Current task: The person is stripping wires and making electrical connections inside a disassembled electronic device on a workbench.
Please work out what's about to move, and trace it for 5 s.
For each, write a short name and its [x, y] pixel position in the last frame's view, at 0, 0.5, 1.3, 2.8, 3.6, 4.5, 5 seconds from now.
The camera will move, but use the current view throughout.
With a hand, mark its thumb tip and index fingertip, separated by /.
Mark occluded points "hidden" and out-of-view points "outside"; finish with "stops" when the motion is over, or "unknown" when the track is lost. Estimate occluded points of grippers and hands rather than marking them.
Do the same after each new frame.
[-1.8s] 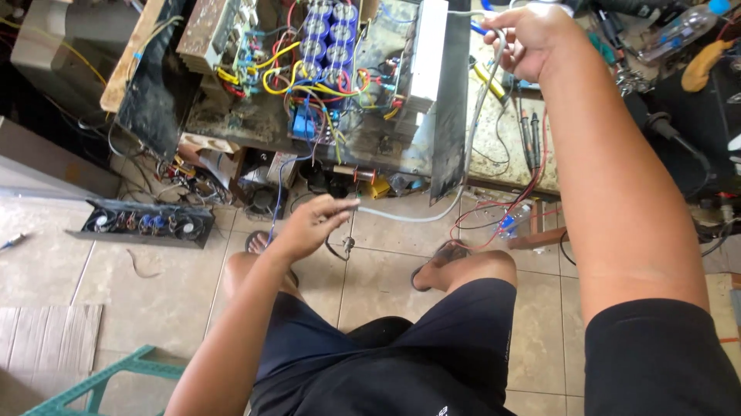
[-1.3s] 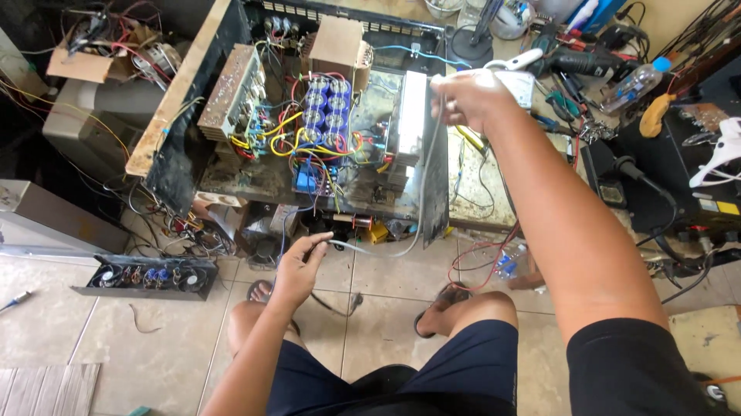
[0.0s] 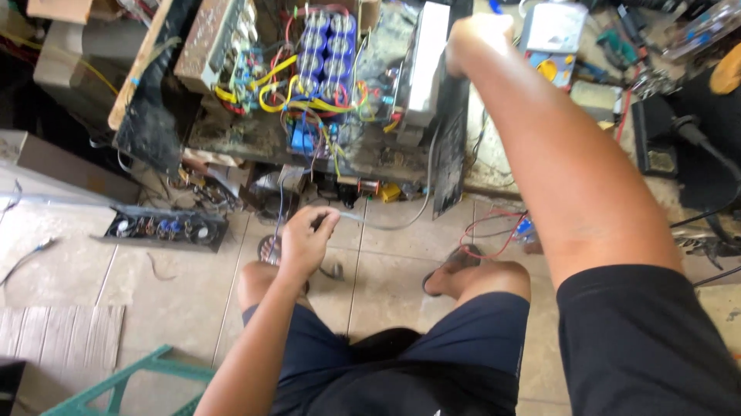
long gray cable: [432, 156] [430, 141] [411, 142] [430, 131] [428, 131] [424, 141] [424, 141]
short black cable with metal connector: [325, 270] [323, 253] [324, 254] [324, 247] [366, 258] [337, 283] [351, 278]
yellow-handled wire stripper: [491, 87] [491, 87] [491, 87] [553, 183] [387, 274] [419, 310] [434, 306]
left hand: [336, 214]/[337, 216] [343, 209]/[343, 203] [333, 218]/[329, 197] [338, 220]/[342, 201] [366, 266]/[361, 249] [344, 249]/[346, 231] [355, 246]/[361, 230]
right hand: [456, 62]/[466, 49] [555, 77]/[557, 66] [561, 222]/[565, 214] [570, 245]/[541, 173] [396, 298]/[380, 276] [421, 325]/[417, 326] [429, 321]/[421, 308]

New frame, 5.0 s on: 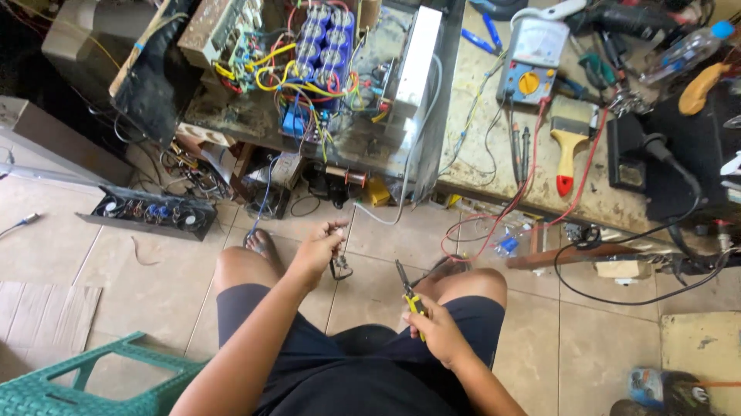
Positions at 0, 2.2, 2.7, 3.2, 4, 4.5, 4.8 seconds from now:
short black cable with metal connector: [333, 266] hidden hidden hidden [340, 243] [374, 252] [365, 230]
yellow-handled wire stripper: [412, 299] [562, 162] stops
blue-handled flush cutters: [486, 37] [486, 37] [486, 37] [486, 37] [468, 29] [481, 7] outside
right hand: [407, 315]/[400, 302] outside [540, 7]/[542, 6] [600, 73]/[608, 69] [476, 45]/[474, 54] [475, 19]/[491, 1] outside

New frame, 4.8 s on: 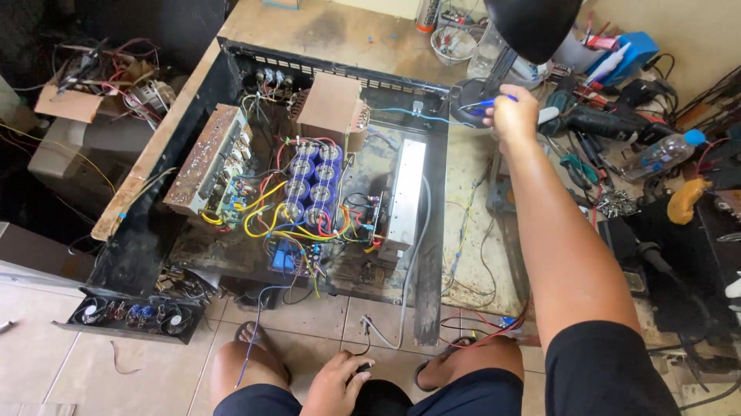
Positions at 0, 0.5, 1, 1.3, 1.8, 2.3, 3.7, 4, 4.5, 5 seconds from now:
short black cable with metal connector: [367, 346] [351, 362] [369, 395] [391, 387] [399, 398] [401, 401] [408, 400] stops
blue-handled flush cutters: [492, 104] [596, 264] outside outside outside stops
left hand: [367, 370]/[373, 361] [360, 356]/[367, 349] [384, 362]/[391, 357] [403, 391]/[406, 386] [408, 405]/[415, 407] [411, 408]/[419, 409] [413, 404]/[420, 403] stops
right hand: [501, 97]/[499, 89] [584, 236]/[576, 226] outside outside outside outside outside stops

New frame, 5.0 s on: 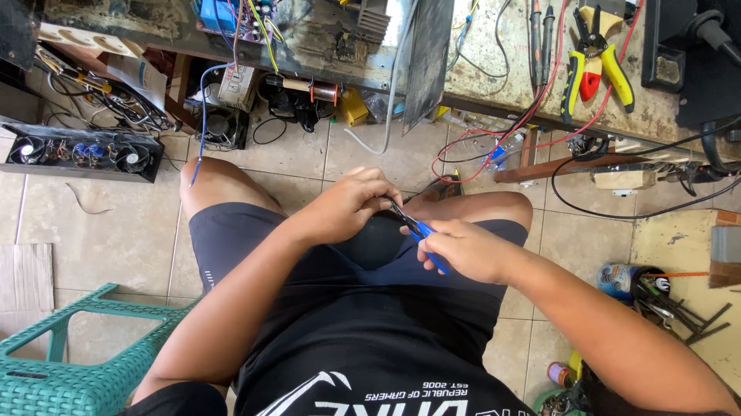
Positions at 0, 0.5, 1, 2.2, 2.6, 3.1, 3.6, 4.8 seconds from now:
blue-handled flush cutters: [421, 233] [420, 229] [422, 231] [424, 238] [424, 240] [421, 240] [420, 242] [504, 55]
right hand: [422, 246]/[419, 261] [417, 242]/[426, 264] [422, 246]/[420, 264] [429, 248]/[421, 265] [429, 249]/[420, 265] [426, 248]/[419, 265] [425, 252]/[419, 269] [495, 73]/[517, 39]

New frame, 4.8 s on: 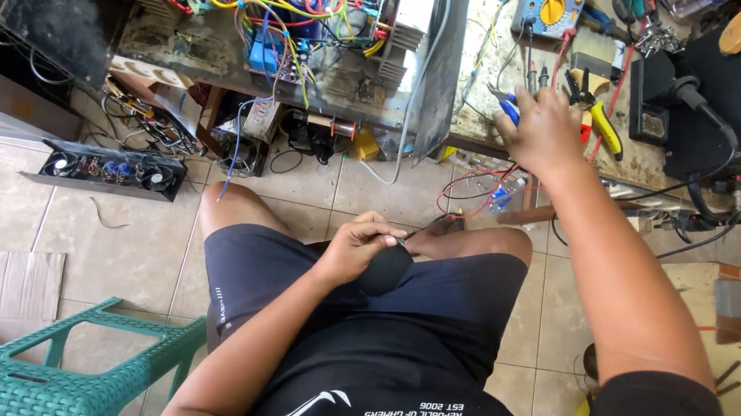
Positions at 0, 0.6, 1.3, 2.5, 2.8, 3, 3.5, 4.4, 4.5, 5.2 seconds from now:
short black cable with metal connector: [399, 240] [396, 228] hidden [407, 229] [406, 227] [401, 230] [391, 235] [334, 192] [334, 193] [346, 196]
blue-handled flush cutters: [507, 106] [508, 105] [508, 105] [508, 105] [508, 105] [508, 105] [508, 105] [502, 108] [502, 105] [392, 260]
left hand: [397, 241]/[402, 232] [397, 229]/[403, 224] [406, 228]/[418, 217] [400, 222]/[415, 219] [401, 223]/[415, 241] [397, 225]/[409, 231] [382, 228]/[390, 239] [354, 221]/[346, 204] [348, 214]/[342, 198] [350, 204]/[350, 196]
right hand: [499, 121]/[518, 94] [401, 230]/[397, 245] [413, 225]/[409, 251] [419, 227]/[402, 246] [409, 230]/[404, 252] [397, 233]/[395, 251] [397, 241]/[391, 253] [491, 127]/[511, 118] [496, 124]/[511, 119] [401, 266]/[407, 293]

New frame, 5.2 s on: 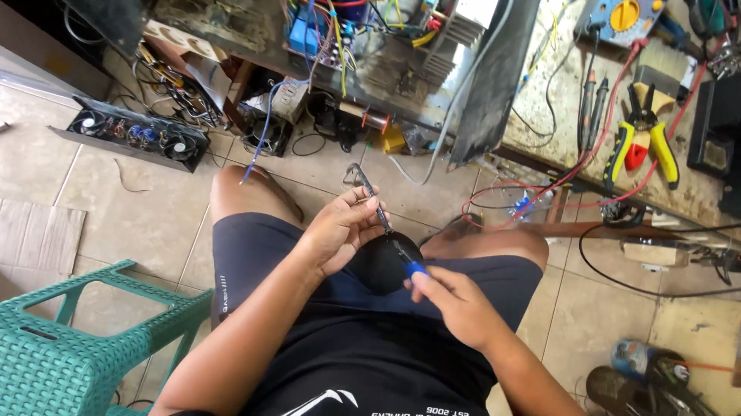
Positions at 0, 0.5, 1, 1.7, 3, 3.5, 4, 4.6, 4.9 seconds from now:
short black cable with metal connector: [370, 192] [372, 197] [370, 201] [370, 200] [374, 206] [370, 209] [366, 202] [371, 203] [372, 205]
left hand: [375, 201]/[375, 192] [380, 206]/[378, 196] [377, 205]/[374, 198] [383, 215]/[380, 203] [386, 221]/[383, 208] [380, 221]/[376, 212] [376, 213]/[372, 200] [386, 223]/[382, 208] [386, 223]/[381, 208]
right hand: [420, 273]/[423, 302] [410, 264]/[406, 286] [407, 268]/[405, 287] [411, 269]/[412, 291] [410, 277]/[420, 302] [414, 280]/[420, 300] [405, 266]/[418, 290] [412, 275]/[426, 296] [412, 276]/[426, 295]

